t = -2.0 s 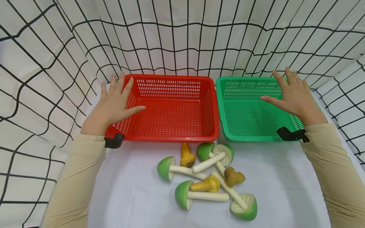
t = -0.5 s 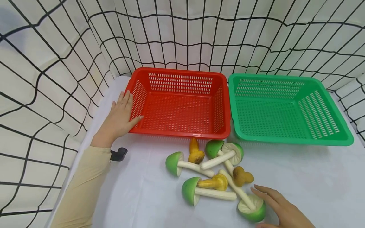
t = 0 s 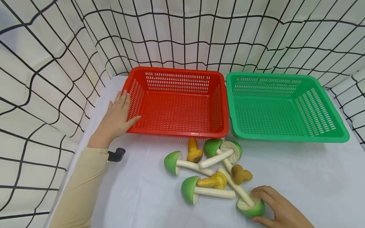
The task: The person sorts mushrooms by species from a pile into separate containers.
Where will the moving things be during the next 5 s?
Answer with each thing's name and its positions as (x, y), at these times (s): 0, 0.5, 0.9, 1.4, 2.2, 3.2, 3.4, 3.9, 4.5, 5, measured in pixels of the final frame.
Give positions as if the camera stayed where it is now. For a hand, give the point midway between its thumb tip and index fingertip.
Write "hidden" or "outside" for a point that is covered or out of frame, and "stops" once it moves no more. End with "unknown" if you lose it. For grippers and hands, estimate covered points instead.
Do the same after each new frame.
green-capped toy mushroom with white stem: (246, 199) (252, 199) (256, 200) (257, 196) (247, 165) (236, 141) (233, 138) (225, 131) (215, 122) (204, 116)
right hand: (242, 208) (249, 211) (255, 214) (259, 211) (248, 179) (236, 154) (233, 150) (224, 143) (211, 131) (201, 123)

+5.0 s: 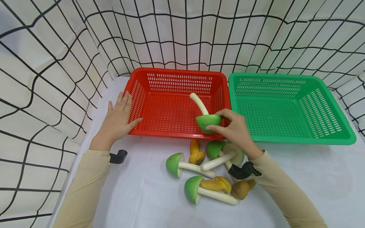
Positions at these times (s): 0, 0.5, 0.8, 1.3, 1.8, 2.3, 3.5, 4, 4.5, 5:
green-capped toy mushroom with white stem: (206, 118) (199, 117) (197, 119) (197, 119) (192, 119) (191, 121) stops
right hand: (203, 125) (195, 123) (193, 124) (194, 125) (187, 123) (186, 124) (203, 124) (222, 138) (234, 150) (239, 157)

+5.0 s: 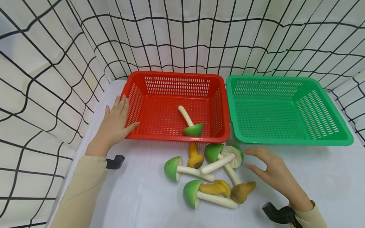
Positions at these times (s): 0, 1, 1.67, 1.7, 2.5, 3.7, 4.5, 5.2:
green-capped toy mushroom with white stem: (227, 159) (227, 159) (227, 160) (227, 160) (227, 162) (228, 157) (224, 145) (213, 131)
right hand: (238, 159) (231, 157) (229, 159) (228, 159) (230, 161) (235, 160) (235, 156) (225, 138)

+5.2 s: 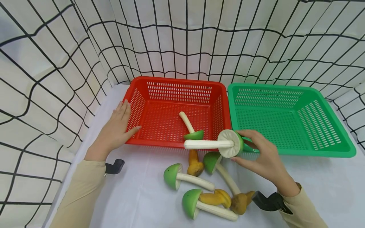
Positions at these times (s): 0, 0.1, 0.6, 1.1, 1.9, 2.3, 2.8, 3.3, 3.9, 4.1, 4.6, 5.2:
green-capped toy mushroom with white stem: (223, 144) (222, 142) (218, 133) (212, 127) (204, 127) (206, 126) (204, 128) stops
right hand: (227, 145) (225, 143) (222, 137) (214, 131) (202, 131) (203, 129) (200, 129) (199, 127) (203, 129) (207, 134) (219, 155) (229, 168)

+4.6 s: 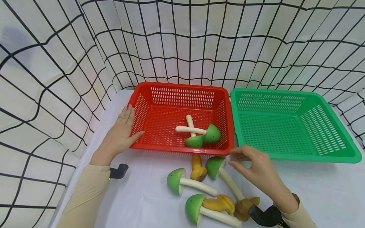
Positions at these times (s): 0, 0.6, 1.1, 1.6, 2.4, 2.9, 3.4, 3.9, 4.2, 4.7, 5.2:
right hand: (223, 159) (233, 172) (231, 180) (226, 184) (224, 187) (227, 178) stops

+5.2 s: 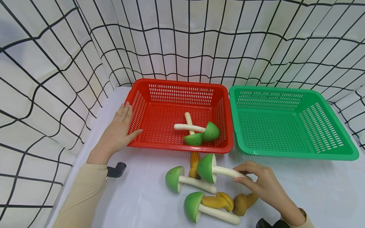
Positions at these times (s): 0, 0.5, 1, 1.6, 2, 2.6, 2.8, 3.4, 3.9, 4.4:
green-capped toy mushroom with white stem: (215, 170) (214, 169) (212, 166) (209, 164) (208, 163) (207, 164) (207, 164) (206, 158) (205, 151) (202, 143)
right hand: (226, 176) (226, 174) (223, 173) (221, 170) (220, 170) (220, 170) (220, 170) (219, 165) (218, 158) (215, 149)

